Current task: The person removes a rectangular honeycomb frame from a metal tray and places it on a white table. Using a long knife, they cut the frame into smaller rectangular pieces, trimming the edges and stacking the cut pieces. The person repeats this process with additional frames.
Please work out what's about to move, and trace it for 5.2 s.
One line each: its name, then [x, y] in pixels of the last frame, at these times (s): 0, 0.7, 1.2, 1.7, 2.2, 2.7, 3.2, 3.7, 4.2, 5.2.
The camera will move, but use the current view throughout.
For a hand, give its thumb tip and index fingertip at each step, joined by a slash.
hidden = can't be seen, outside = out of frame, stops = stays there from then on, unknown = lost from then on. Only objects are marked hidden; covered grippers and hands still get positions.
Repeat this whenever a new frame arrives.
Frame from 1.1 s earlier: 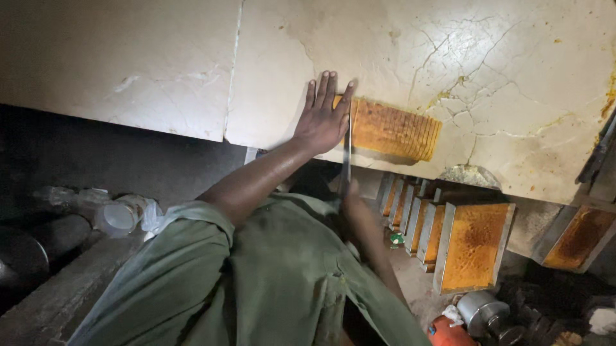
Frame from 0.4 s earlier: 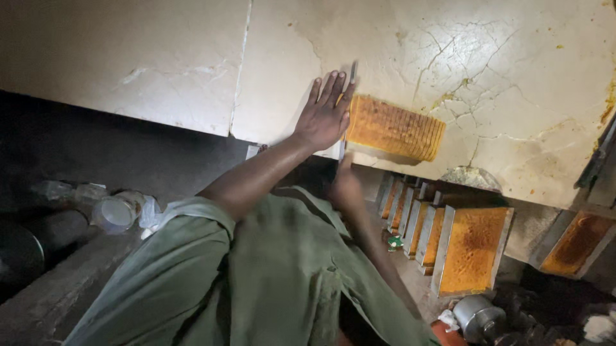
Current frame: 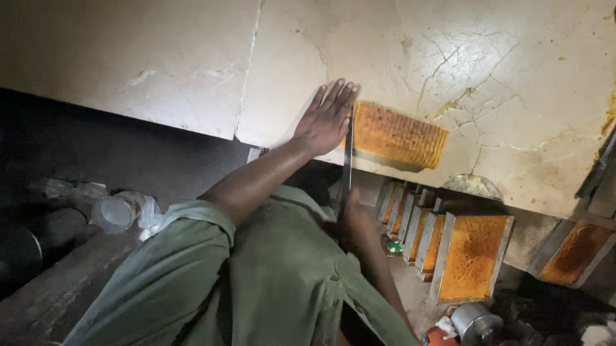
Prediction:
sliced orange cake block: [398, 136] [398, 136] [398, 136] [398, 136] [375, 125] outside outside outside hidden hidden
long black-handled slicing knife: [347, 168] [349, 101] [339, 125] [443, 153] [432, 83] outside outside [234, 32] outside outside
yellow cake end slice: hidden hidden [340, 110] [263, 48] hidden hidden hidden hidden hidden hidden
left hand: [346, 122]/[353, 88] [340, 117]/[345, 86] [335, 117]/[337, 87] [286, 70]/[271, 33] [331, 141]/[339, 103] outside outside outside [291, 56]/[266, 15] [347, 39]/outside
right hand: [326, 214]/[352, 182] [324, 158]/[346, 136] [318, 182]/[336, 165] [401, 199]/[414, 190] [407, 133]/[419, 127] outside outside [248, 63]/[251, 45] [544, 23]/[540, 22] outside

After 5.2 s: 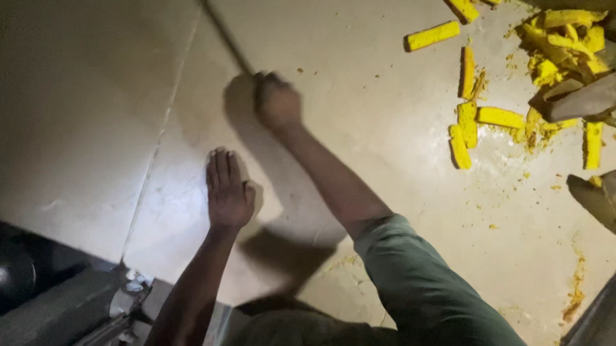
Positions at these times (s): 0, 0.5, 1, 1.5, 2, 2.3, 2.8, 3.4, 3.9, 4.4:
long black-handled slicing knife: [236, 53] [543, 119] [532, 326] stops
narrow black-handled knife: outside outside outside outside outside outside outside [585, 345] outside [316, 279]
metal tray of golden cake: outside outside outside outside outside outside [358, 267] [334, 208] [352, 227] [369, 233]
pile of yellow cake trimmings: [520, 82] [584, 93] hidden hidden hidden hidden hidden [569, 114] stops
left hand: [249, 185]/[228, 153] [253, 181]/[233, 149] [268, 184]/[256, 147] [327, 307]/[330, 270] [346, 302]/[359, 278] outside [250, 264]/[271, 256] [352, 331]/[351, 312] [276, 219]/[266, 196] [296, 188]/[288, 170]
right hand: [258, 76]/[257, 70] [531, 161]/[532, 155] outside outside outside outside outside [565, 345]/[567, 336] [492, 316]/[483, 310] [344, 201]/[313, 187]

